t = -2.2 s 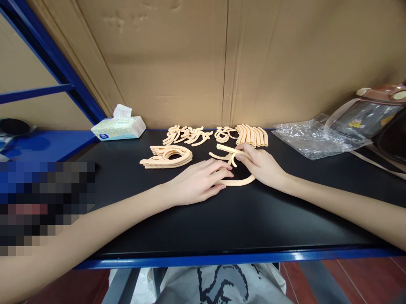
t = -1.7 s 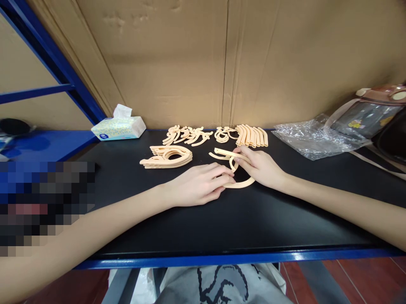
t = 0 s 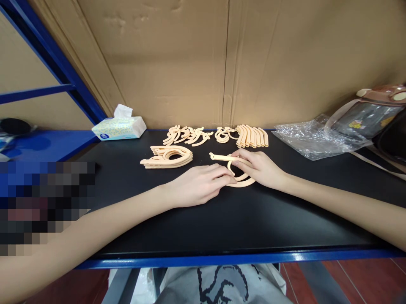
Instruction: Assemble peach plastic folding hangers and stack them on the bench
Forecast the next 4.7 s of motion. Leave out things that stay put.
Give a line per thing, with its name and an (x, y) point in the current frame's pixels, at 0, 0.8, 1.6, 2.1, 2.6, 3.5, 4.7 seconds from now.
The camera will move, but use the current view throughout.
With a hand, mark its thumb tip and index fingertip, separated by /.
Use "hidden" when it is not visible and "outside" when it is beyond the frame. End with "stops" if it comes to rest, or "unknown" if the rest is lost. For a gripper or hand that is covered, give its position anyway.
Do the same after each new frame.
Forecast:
peach U-shaped folding hanger body: (235, 173) (235, 173) (235, 171) (236, 170) (232, 174) (226, 172) (224, 173)
peach hanger arm with small hook: (230, 160) (230, 162) (230, 156) (245, 148) (244, 155) (239, 156) (247, 159)
left hand: (219, 186)/(234, 185) (221, 184)/(232, 182) (217, 182)/(232, 181) (218, 181)/(232, 181) (221, 180)/(226, 179) (220, 175)/(221, 175) (221, 173)/(223, 169)
right hand: (234, 162)/(231, 162) (233, 164)/(229, 162) (236, 159)/(231, 155) (245, 151)/(236, 148) (244, 160)/(232, 165) (233, 167)/(222, 154) (238, 162)/(235, 164)

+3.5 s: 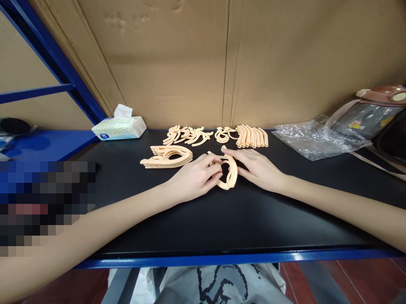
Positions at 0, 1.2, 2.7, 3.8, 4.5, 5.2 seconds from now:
peach U-shaped folding hanger body: (226, 172) (224, 173) (216, 171) stops
peach hanger arm with small hook: (239, 156) (247, 159) (244, 162) stops
left hand: (220, 175)/(221, 175) (221, 173)/(222, 169) (215, 171)/(211, 172) (216, 182)/(229, 173) (220, 180)/(230, 164) (219, 179)/(225, 169)
right hand: (232, 167)/(222, 154) (237, 162)/(235, 164) (237, 156)/(237, 158) (235, 164)/(232, 164) stops

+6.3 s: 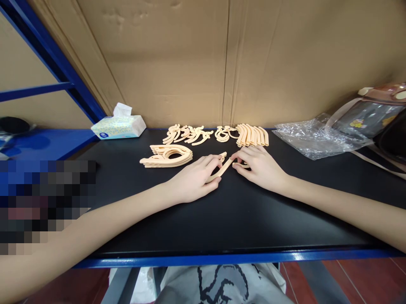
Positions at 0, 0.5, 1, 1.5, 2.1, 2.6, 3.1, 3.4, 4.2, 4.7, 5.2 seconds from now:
peach U-shaped folding hanger body: (216, 168) (215, 168) (214, 167) (211, 165) stops
left hand: (220, 179)/(224, 172) (220, 179)/(220, 170) (219, 177)/(216, 165) (221, 177)/(221, 173) (219, 176)/(218, 178) (221, 176)/(218, 179) (224, 175)/(216, 172) (222, 176)/(215, 165) (222, 176)/(216, 168) (222, 176)/(221, 162) (223, 180)/(226, 174)
right hand: (235, 164)/(232, 162) (235, 165)/(233, 162) (235, 165)/(233, 162) (233, 167)/(231, 168) (235, 163)/(231, 167) (228, 177)/(233, 175) stops

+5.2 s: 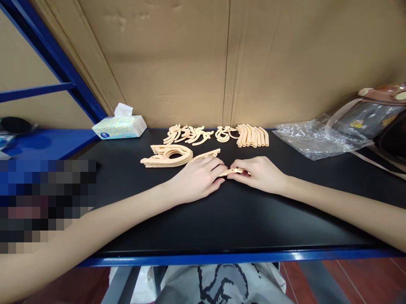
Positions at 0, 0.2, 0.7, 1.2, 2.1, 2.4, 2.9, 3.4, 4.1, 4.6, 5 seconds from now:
left hand: (224, 180)/(227, 173) (222, 178)/(226, 174) (222, 178)/(227, 175) (222, 174)/(224, 175) (225, 176)/(219, 179) stops
right hand: (229, 176)/(233, 174) (229, 176)/(232, 175) (229, 175)/(232, 174) (234, 167)/(237, 171) (234, 165)/(235, 170) (234, 165)/(233, 169) (234, 166)/(236, 172) (232, 170)/(238, 175) (230, 175)/(239, 176) stops

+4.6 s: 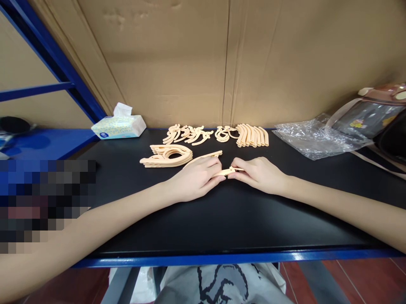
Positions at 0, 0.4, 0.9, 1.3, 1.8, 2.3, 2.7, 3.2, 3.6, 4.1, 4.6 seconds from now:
right hand: (229, 175)/(235, 173) (229, 176)/(237, 174) (230, 175)/(236, 175) (229, 174)/(237, 175) (230, 174)/(239, 178) (230, 174)/(240, 178) stops

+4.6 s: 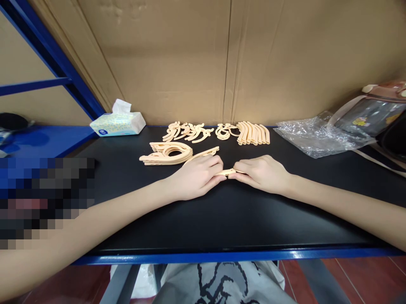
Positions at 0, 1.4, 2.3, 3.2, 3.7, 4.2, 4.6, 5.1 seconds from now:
right hand: (231, 176)/(242, 176) (230, 175)/(240, 175) (230, 174)/(244, 177) (231, 172)/(234, 173) (230, 172)/(235, 170) (231, 172)/(236, 170) (230, 172)/(235, 169) (231, 173)/(238, 173)

